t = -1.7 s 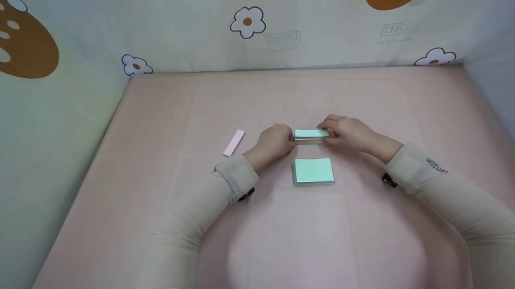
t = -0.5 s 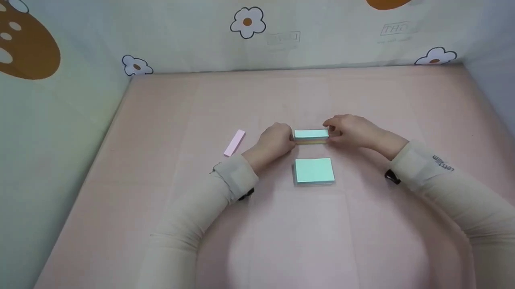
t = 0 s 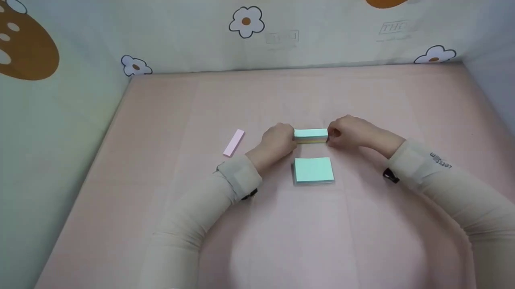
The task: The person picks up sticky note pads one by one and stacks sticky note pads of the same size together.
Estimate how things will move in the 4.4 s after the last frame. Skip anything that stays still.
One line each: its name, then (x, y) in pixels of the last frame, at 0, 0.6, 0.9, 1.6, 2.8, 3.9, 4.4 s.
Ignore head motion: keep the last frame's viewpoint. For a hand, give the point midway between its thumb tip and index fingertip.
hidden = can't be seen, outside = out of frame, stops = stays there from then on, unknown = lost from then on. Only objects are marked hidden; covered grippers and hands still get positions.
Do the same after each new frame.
narrow pink sticky note pad: (234, 143) (234, 143) (234, 143) (234, 143) (235, 142) (240, 143) (260, 131)
left hand: (288, 143) (291, 142) (290, 142) (291, 142) (228, 150) (231, 151) (250, 139)

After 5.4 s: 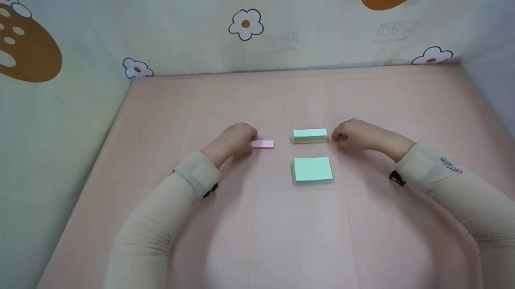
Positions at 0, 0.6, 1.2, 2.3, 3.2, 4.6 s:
narrow pink sticky note pad: (259, 144) (261, 144) (261, 145) (313, 130) stops
left hand: (248, 146) (261, 147) (261, 148) (313, 133) (309, 135) (304, 135)

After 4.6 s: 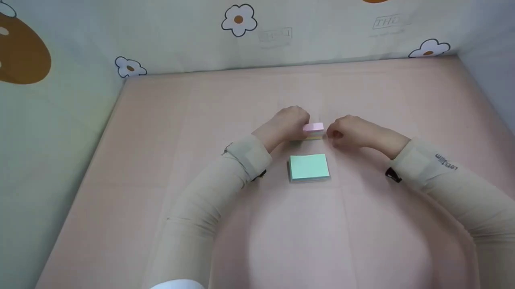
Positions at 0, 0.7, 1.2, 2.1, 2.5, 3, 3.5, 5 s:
left hand: (300, 132) (302, 133) (302, 134) (278, 141) (282, 138) stops

